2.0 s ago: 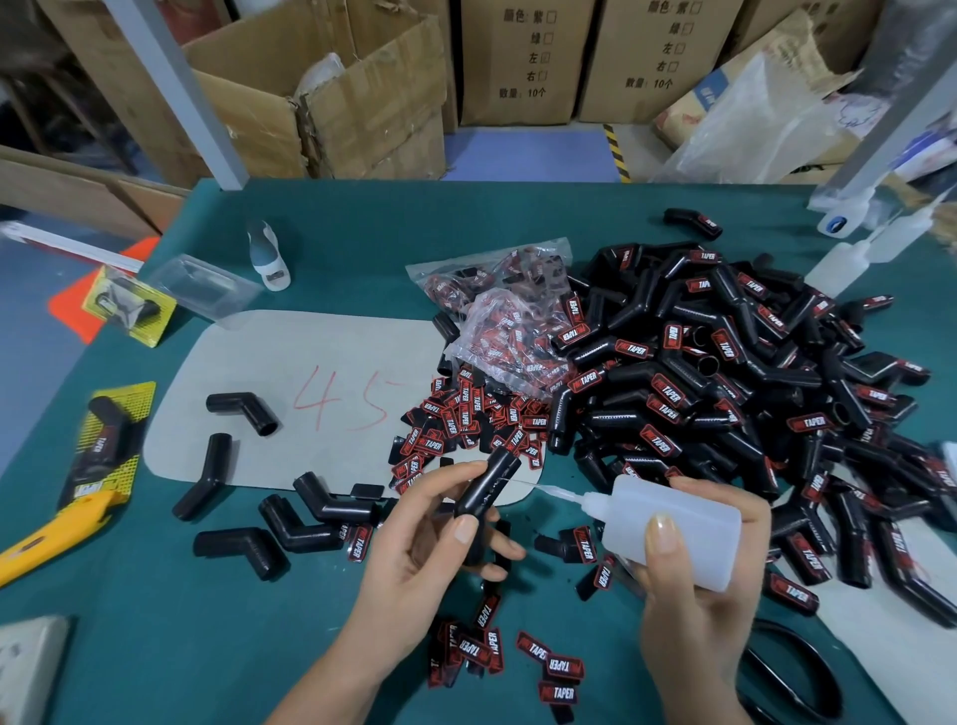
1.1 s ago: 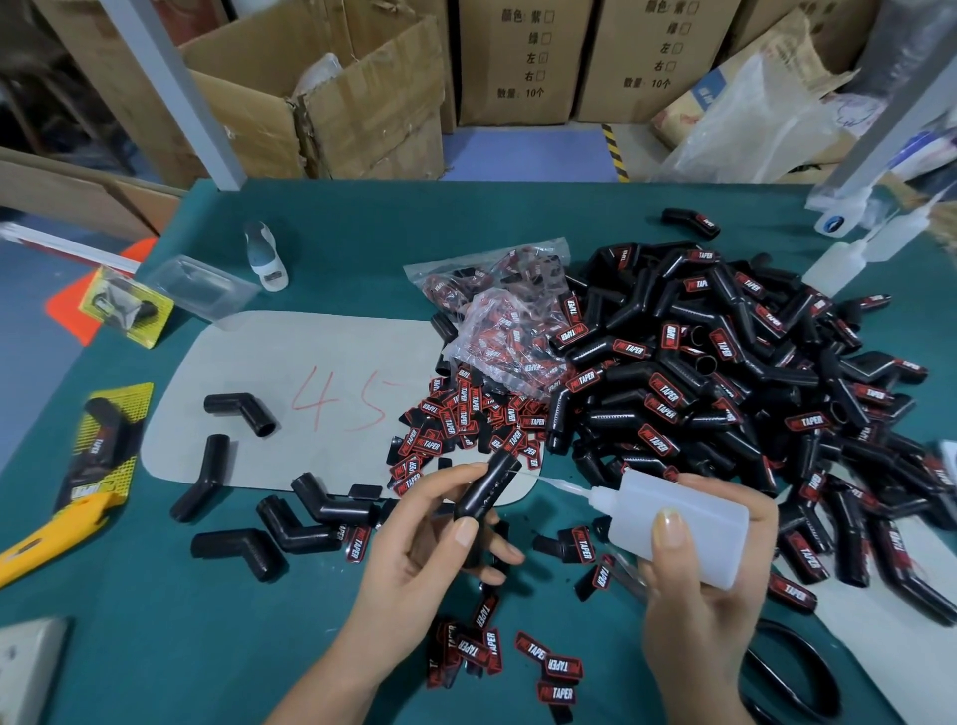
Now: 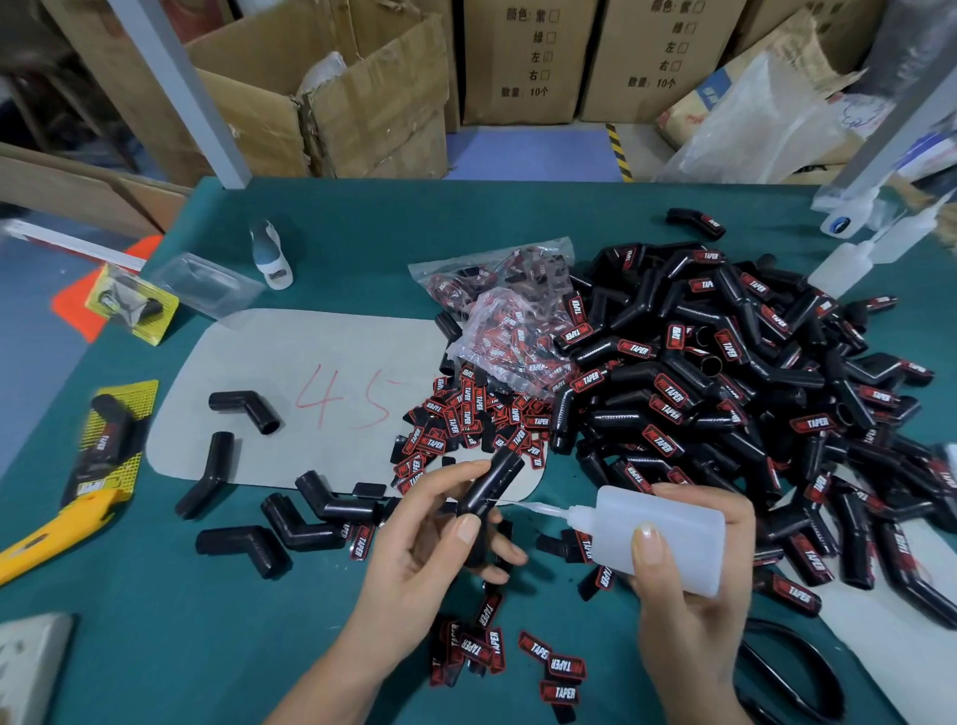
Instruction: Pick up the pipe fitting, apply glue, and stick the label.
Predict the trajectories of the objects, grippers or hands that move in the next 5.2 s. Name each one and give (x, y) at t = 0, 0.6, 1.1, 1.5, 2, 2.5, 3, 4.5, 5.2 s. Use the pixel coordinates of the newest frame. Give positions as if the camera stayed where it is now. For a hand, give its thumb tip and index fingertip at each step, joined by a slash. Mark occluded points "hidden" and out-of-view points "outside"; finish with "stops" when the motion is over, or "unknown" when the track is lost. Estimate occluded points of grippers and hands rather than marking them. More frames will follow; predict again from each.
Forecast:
black angled pipe fitting: (480, 499) (429, 450) (432, 458) (433, 460) (431, 459) (438, 465) (451, 491) (491, 517) (492, 517)
white plastic glue bottle: (655, 538) (604, 480) (562, 486) stops
red and black TAPER label: hidden (497, 576) (497, 576) (497, 576) (485, 562) (492, 567) (533, 565) (507, 553) (508, 555)
left hand: (471, 505)/(478, 459) (430, 472)/(434, 428) (437, 467)/(430, 445) (440, 470)/(439, 439) (439, 467)/(439, 435) (440, 472)/(447, 440) (446, 495)/(416, 423) (486, 535)/(495, 455) (486, 537)/(499, 456)
right hand: (641, 538)/(665, 497) (579, 489)/(611, 471) (545, 492)/(560, 474) (525, 560)/(523, 558) (505, 581)/(496, 568) (501, 558)/(475, 539) (528, 562)/(535, 553) (507, 555)/(522, 553) (507, 556)/(521, 557)

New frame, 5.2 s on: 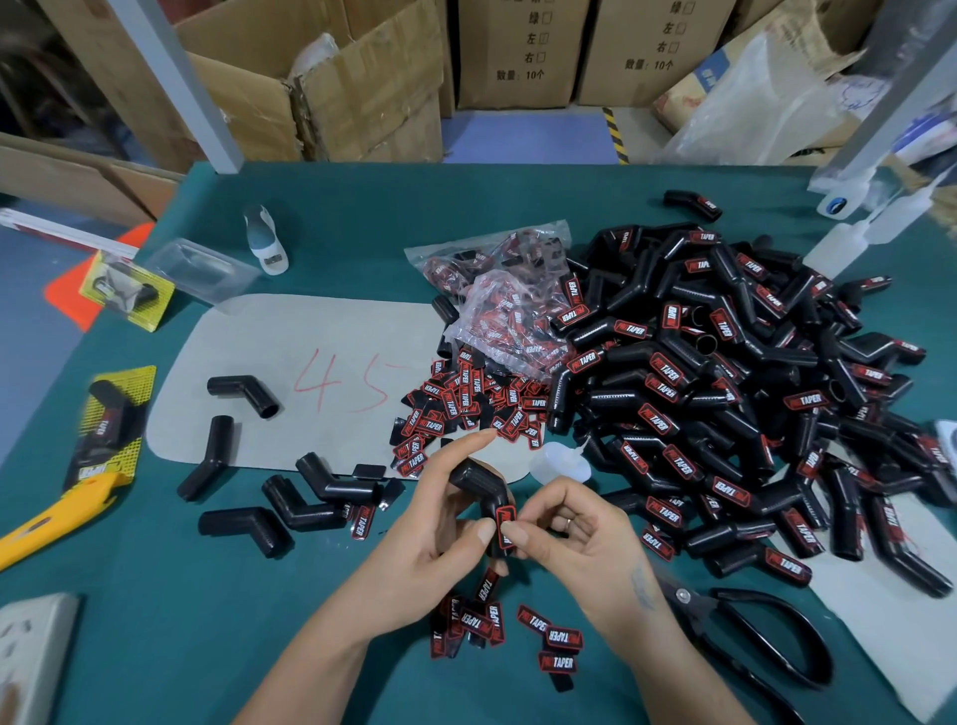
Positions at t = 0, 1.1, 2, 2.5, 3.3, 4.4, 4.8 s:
red and black TAPER label: (507, 528) (508, 527) (508, 527) (506, 519) (515, 492) (516, 500) (515, 502)
left hand: (485, 513)/(497, 433) (494, 514)/(491, 431) (489, 515)/(498, 434) (489, 504)/(477, 422) (496, 500)/(481, 469) (493, 502)/(484, 478) (490, 507)/(480, 481)
right hand: (505, 529)/(519, 531) (507, 523)/(525, 530) (506, 525)/(525, 531) (513, 512)/(519, 508) (515, 510)/(504, 497) (505, 511)/(499, 512) (510, 513)/(501, 513)

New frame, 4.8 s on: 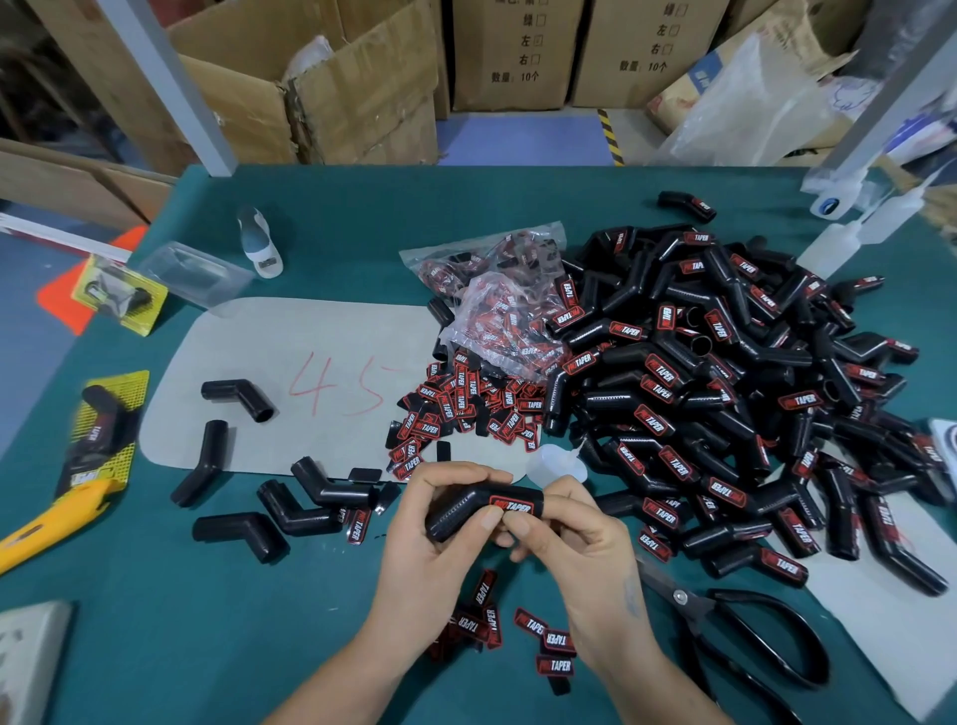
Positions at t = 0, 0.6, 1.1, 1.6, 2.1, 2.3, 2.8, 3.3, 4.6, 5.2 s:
left hand: (486, 511)/(476, 484) (487, 508)/(484, 514) (491, 510)/(505, 501) (494, 508)/(508, 490) (494, 505)/(513, 487) (492, 507)/(511, 487) (492, 507)/(508, 488) (496, 507)/(510, 488) (491, 506)/(494, 485) (502, 510)/(502, 501)
right hand: (506, 517)/(497, 517) (505, 516)/(497, 511) (519, 500)/(503, 514) (521, 502)/(509, 523) (526, 500)/(514, 530) (528, 498)/(515, 532) (536, 494)/(526, 547) (528, 493)/(526, 548) (534, 491)/(526, 544) (531, 503)/(506, 556)

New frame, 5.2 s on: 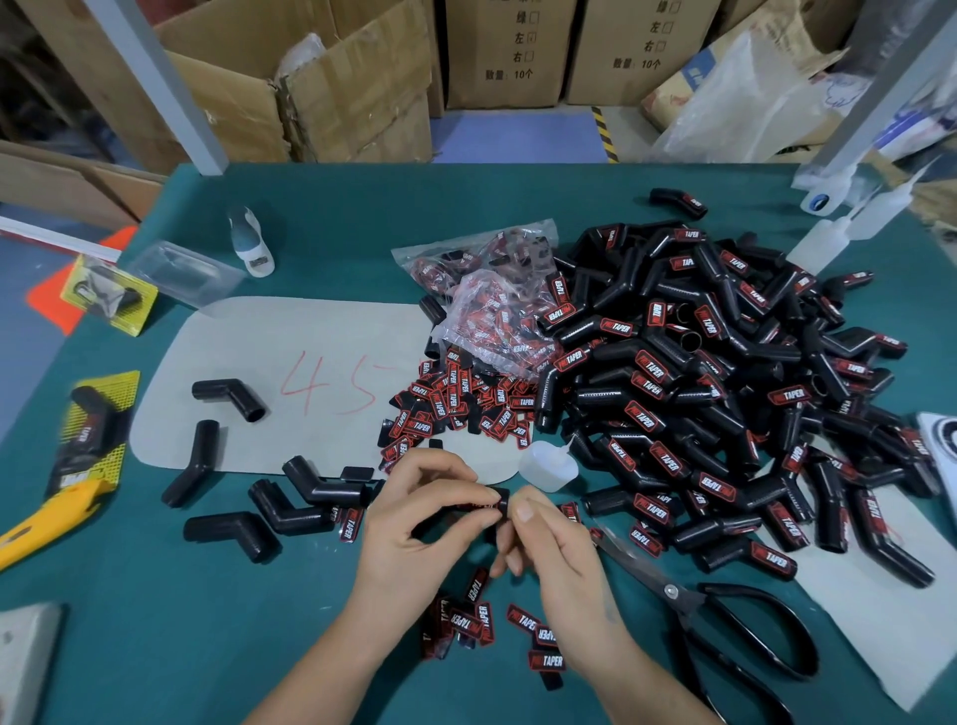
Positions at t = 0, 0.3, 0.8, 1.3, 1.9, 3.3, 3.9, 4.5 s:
black angled pipe fitting: (462, 507) (461, 506) (465, 504) (466, 504) (493, 513) (479, 500) stops
red and black TAPER label: (492, 507) (493, 506) (498, 506) (495, 501) (523, 512) (508, 504) (504, 503) (497, 504)
left hand: (493, 506)/(493, 498) (492, 505)/(493, 495) (482, 503)/(503, 487) (467, 497)/(503, 471) (498, 523)/(493, 466) (482, 503)/(491, 489) (477, 501)/(488, 488) (464, 499)/(503, 489)
right hand: (522, 499)/(498, 552) (525, 497)/(504, 550) (529, 488)/(511, 542) (535, 487)/(514, 544) (494, 512)/(488, 491) (519, 493)/(516, 540) (528, 494)/(526, 551) (511, 503)/(502, 542)

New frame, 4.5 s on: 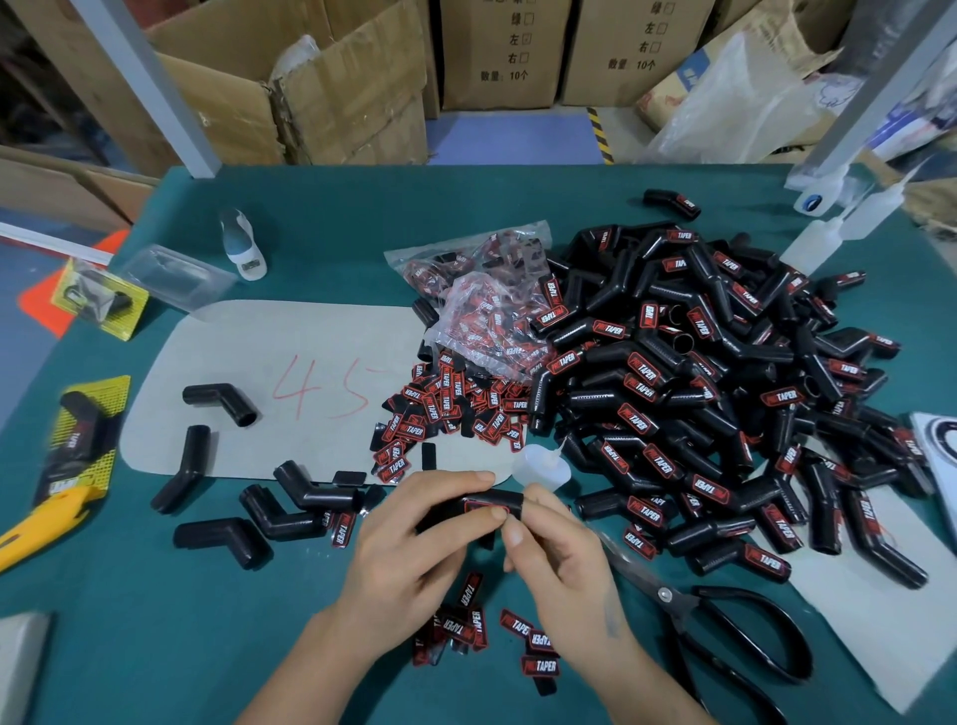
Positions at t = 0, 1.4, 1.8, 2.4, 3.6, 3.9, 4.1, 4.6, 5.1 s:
left hand: (455, 503)/(495, 493) (475, 511)/(483, 499) (478, 508)/(484, 495) (476, 509)/(491, 498) (457, 507)/(489, 487) (463, 508)/(494, 482) (463, 506)/(493, 481) (474, 515)/(485, 451) (476, 517)/(506, 487)
right hand: (502, 507)/(492, 547) (504, 525)/(503, 567) (502, 527)/(510, 567) (512, 511)/(514, 569) (497, 521)/(475, 534) (494, 516)/(499, 541) (498, 512)/(511, 552) (510, 502)/(519, 563) (491, 501)/(491, 553)

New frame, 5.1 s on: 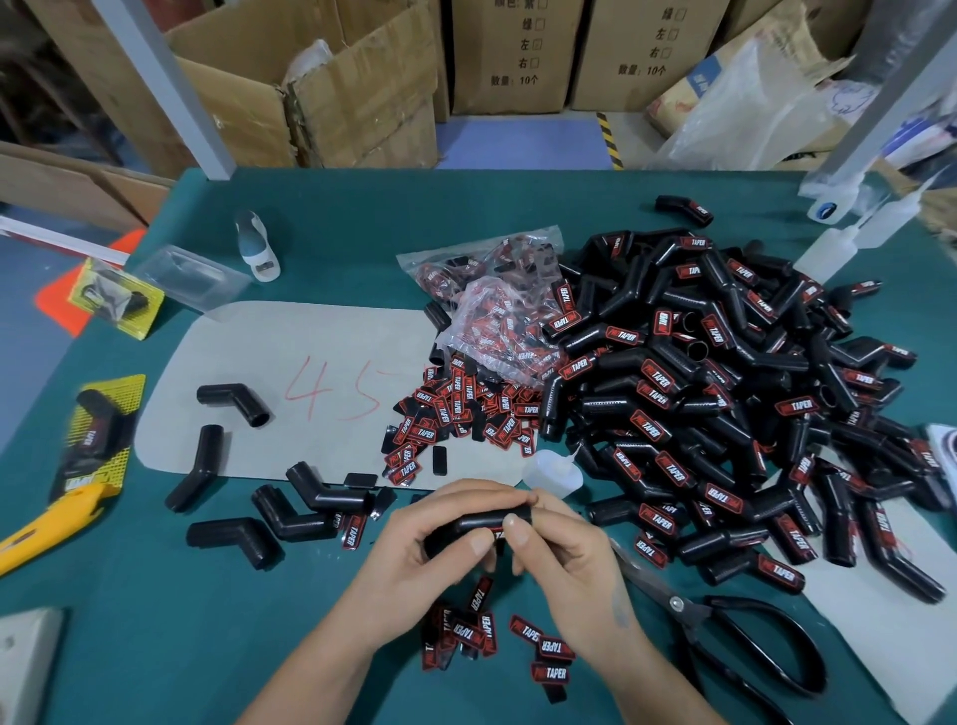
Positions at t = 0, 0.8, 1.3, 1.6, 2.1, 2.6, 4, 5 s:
left hand: (488, 523)/(518, 493) (492, 525)/(522, 482) (499, 529)/(530, 481) (494, 529)/(524, 480) (486, 525)/(513, 468) (493, 524)/(514, 462) (494, 516)/(500, 498) (465, 520)/(482, 445)
right hand: (504, 507)/(505, 560) (509, 512)/(514, 568) (499, 519)/(504, 562) (515, 503)/(512, 564) (495, 522)/(494, 555) (498, 517)/(506, 561) (513, 510)/(506, 580) (503, 522)/(487, 535)

